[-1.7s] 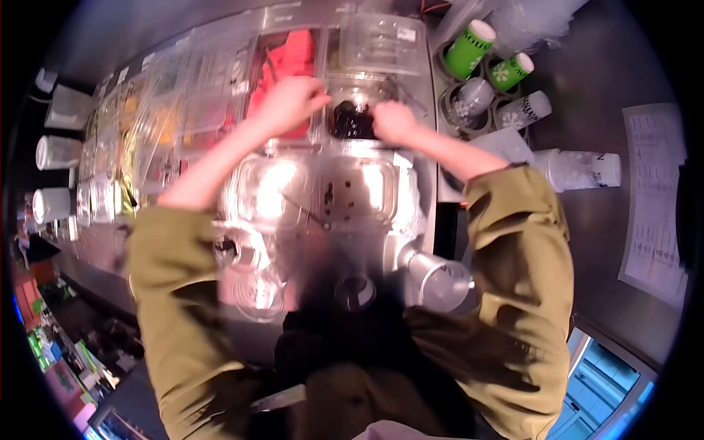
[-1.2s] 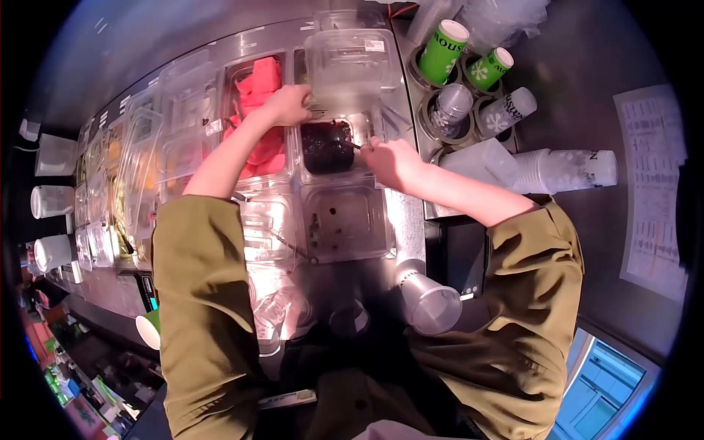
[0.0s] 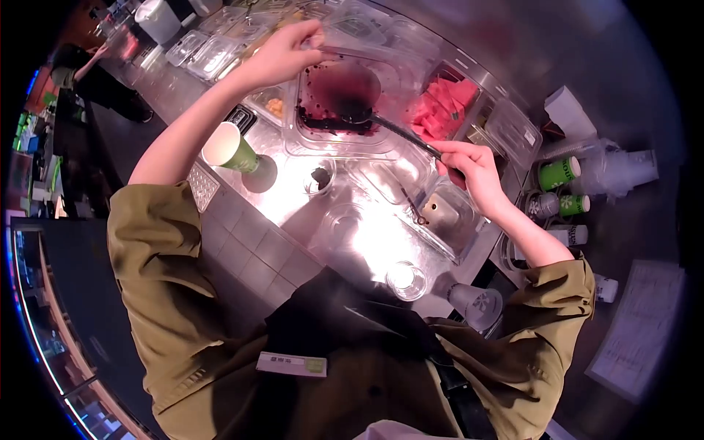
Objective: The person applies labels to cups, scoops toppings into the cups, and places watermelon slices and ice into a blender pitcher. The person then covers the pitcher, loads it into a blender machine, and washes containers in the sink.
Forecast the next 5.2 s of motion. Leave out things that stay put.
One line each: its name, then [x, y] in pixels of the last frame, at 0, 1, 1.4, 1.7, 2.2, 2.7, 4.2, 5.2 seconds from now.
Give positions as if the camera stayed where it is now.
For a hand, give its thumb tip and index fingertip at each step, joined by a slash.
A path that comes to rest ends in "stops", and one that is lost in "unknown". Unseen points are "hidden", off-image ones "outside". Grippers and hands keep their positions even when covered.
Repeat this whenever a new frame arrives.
clear tub of dark berry topping: [350, 101] [312, 92] [294, 80] [279, 99] [249, 108] [283, 123] [484, 133] [479, 167]
black long-handled spoon: [396, 129] [345, 100] [324, 101] [318, 123] [350, 163] [359, 169] [513, 146] [463, 217]
left hand: [324, 54]/[311, 47] [285, 61]/[277, 53] [272, 44]/[267, 35] [275, 48]/[269, 33] [260, 69]/[257, 47] [286, 167]/[299, 161] [492, 89]/[485, 81] [495, 143]/[493, 135]
right hand: [449, 161]/[429, 146] [379, 136]/[372, 110] [373, 134]/[351, 111] [372, 142]/[346, 123] [392, 170]/[376, 168] [386, 177]/[373, 173] [536, 172]/[532, 157] [474, 238]/[474, 230]

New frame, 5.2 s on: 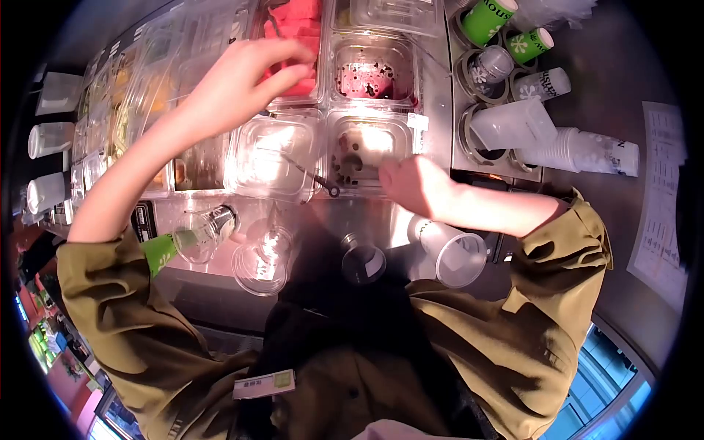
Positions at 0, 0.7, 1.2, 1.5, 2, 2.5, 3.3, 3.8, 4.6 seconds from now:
black long-handled spoon: [372, 166] [370, 180] [380, 167] [398, 149] [396, 151] [381, 146] [382, 175] hidden hidden
clear plastic cup with toppings: [206, 232] [204, 233] [201, 210] [284, 174] [296, 170] [286, 179] [293, 189] [301, 213] [302, 212]
left hand: [308, 74]/[307, 60] [215, 275]/[191, 261] [228, 222]/[176, 205] [268, 206]/[258, 145] [286, 208]/[275, 144] [274, 214]/[264, 158] [274, 231]/[269, 169] [285, 229]/[284, 172] [281, 227]/[283, 186]
right hand: [402, 182]/[397, 172] [405, 184]/[390, 174] [421, 167]/[404, 164] [459, 155]/[441, 152] [444, 172]/[431, 156] [410, 170]/[407, 159] [423, 175]/[408, 170] [425, 182]/[410, 178] [416, 173]/[405, 170]

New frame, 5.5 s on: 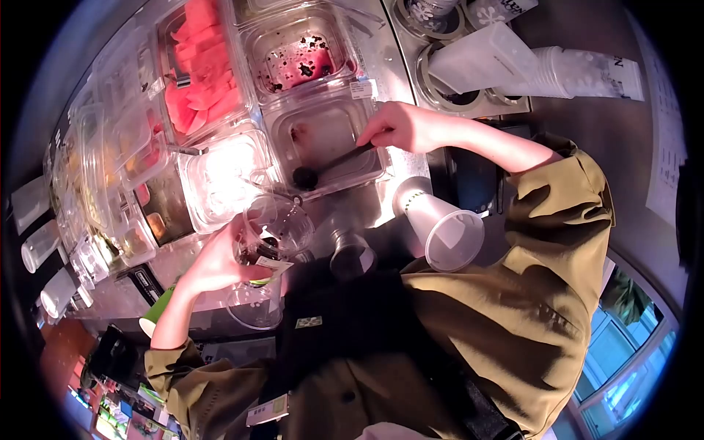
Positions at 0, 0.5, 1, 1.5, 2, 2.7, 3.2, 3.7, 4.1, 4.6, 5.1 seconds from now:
black long-handled spoon: [339, 161] [339, 159] [339, 161] [337, 161] [346, 155] [375, 181] [365, 165] [380, 131] [289, 184] [186, 295] [202, 327]
clear plastic cup with toppings: [272, 233] [258, 232] [194, 267] [201, 262] [201, 262] [201, 262] [201, 262] [201, 262] [201, 262] [201, 262] [196, 266]
nearly empty clear tub: [324, 141] [324, 141] [324, 141] [324, 141] [328, 136] [321, 137] [328, 147] [327, 143] [312, 151] stops
left hand: [264, 277]/[257, 215] [250, 271]/[243, 203] [212, 279]/[168, 271] [187, 245]/[180, 245] [275, 105]/[265, 105] [283, 104]/[265, 113] [297, 93]/[281, 114] [286, 87]/[281, 105] [176, 133]/[182, 105] [206, 319]/[177, 314] [213, 282]/[171, 280]
right hand: [380, 142]/[366, 145] [383, 143]/[369, 146] [380, 147]/[365, 148] [377, 148]/[361, 147] [392, 149]/[376, 149] [445, 184]/[422, 175] [432, 156]/[413, 154] [459, 139]/[435, 130] [383, 154]/[357, 149] [209, 297]/[191, 302] [336, 226]/[314, 206]

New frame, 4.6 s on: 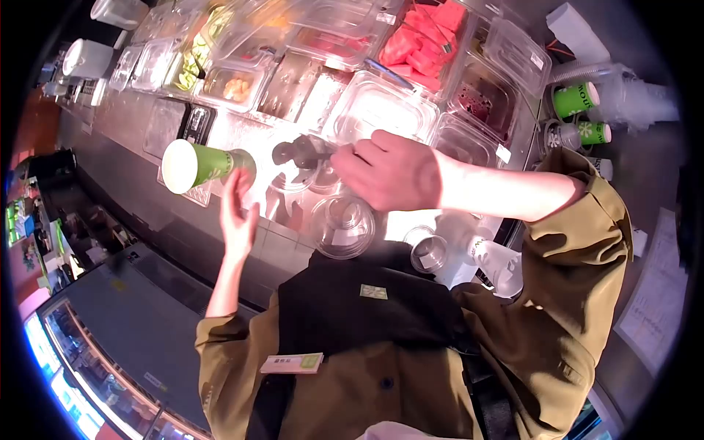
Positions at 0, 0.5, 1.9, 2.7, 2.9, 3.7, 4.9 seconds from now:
black long-handled spoon: [319, 155] [512, 171] [456, 180] [456, 180] [456, 180] [456, 180] hidden
clear plastic cup with toppings: [295, 167] [285, 154] [274, 148] [335, 118] [342, 119] [319, 126] [151, 301]
thin metal spoon: [409, 157] [409, 157] [400, 140] [420, 129] [390, 139] [443, 134] hidden
frosted plastic cup: [497, 264] [497, 264] [497, 264] [497, 264] [497, 264] [497, 264] [530, 322]
left hand: [261, 202]/[234, 170] [306, 177]/[263, 138] [291, 174]/[243, 142] [322, 151]/[311, 100] [335, 149]/[312, 100] [325, 167]/[293, 120] [156, 329]/[124, 291]
right hand: [375, 173]/[357, 160] [562, 190]/[553, 178] [413, 171]/[428, 165] [471, 151]/[466, 150] [453, 177]/[446, 154] [491, 151]/[488, 156] [495, 318]/[539, 332]

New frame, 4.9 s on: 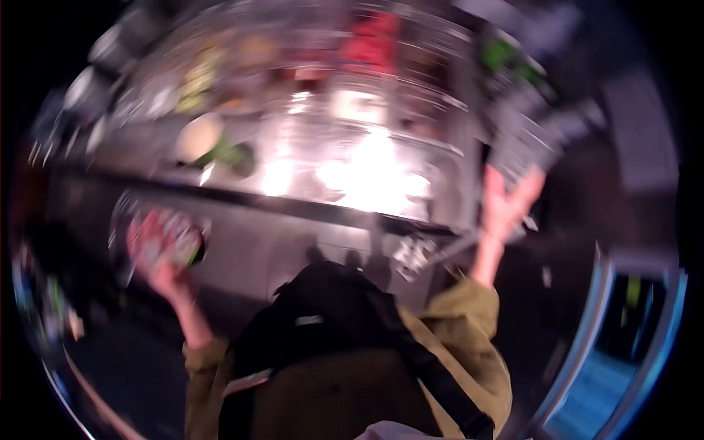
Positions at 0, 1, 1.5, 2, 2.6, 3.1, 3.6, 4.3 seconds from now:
clear plastic cup with toppings: [163, 236] [99, 162] [102, 145] stops
frosted plastic cup: [519, 148] [115, 140] [106, 131] stops
blender pitcher with watermelon: hidden [77, 112] [77, 112] [71, 133] [83, 174] [139, 121] [144, 126] [144, 126]
green paper cup: [209, 143] [209, 143] [209, 143] [209, 143] [209, 143] [209, 143] [210, 146] [74, 183]
left hand: [165, 260]/[135, 230] [99, 169]/[89, 167] [65, 142]/[57, 143] [63, 147]/[64, 148] [72, 189]/[75, 187] [119, 153]/[114, 160] [227, 179]/[203, 149] [95, 211]/[78, 183]
right hand: [493, 169]/[536, 164] [114, 159]/[123, 139] [110, 147]/[116, 133] [136, 201]/[140, 203] [246, 92]/[258, 91] [269, 104]/[279, 96] [251, 70]/[248, 58] [101, 69]/[99, 59]

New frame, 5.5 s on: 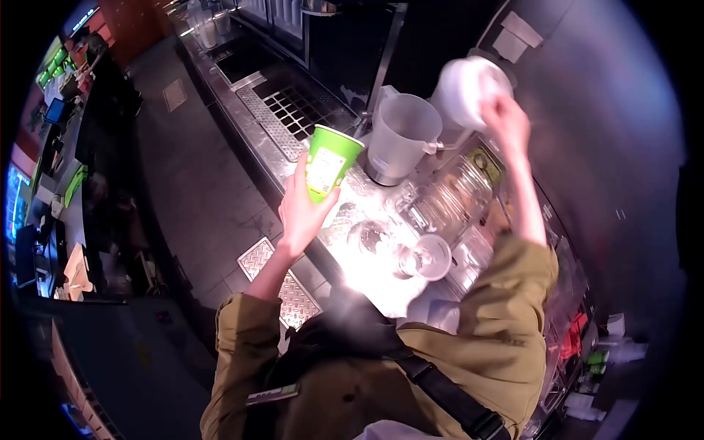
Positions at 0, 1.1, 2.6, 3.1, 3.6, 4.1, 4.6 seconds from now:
green paper cup: [329, 162] [392, 134] [374, 94] [380, 99] [363, 97] [361, 114] [358, 107]
white round pitcher lid: [473, 92] [453, 174] stops
metal ladle: hidden hidden [468, 98] [456, 125] [418, 132] [447, 133] [436, 129]
left hand: [338, 192]/[300, 154] [376, 163]/[386, 120] [355, 120]/[364, 82] [364, 123]/[363, 82] [360, 132]/[343, 91] [357, 145]/[342, 108] [355, 137]/[340, 102]
right hand: [484, 104]/[489, 107] [424, 121]/[416, 116] [532, 111]/[520, 106] [491, 146]/[483, 132] [417, 132]/[417, 135] [477, 128]/[467, 129] [454, 118]/[448, 123]

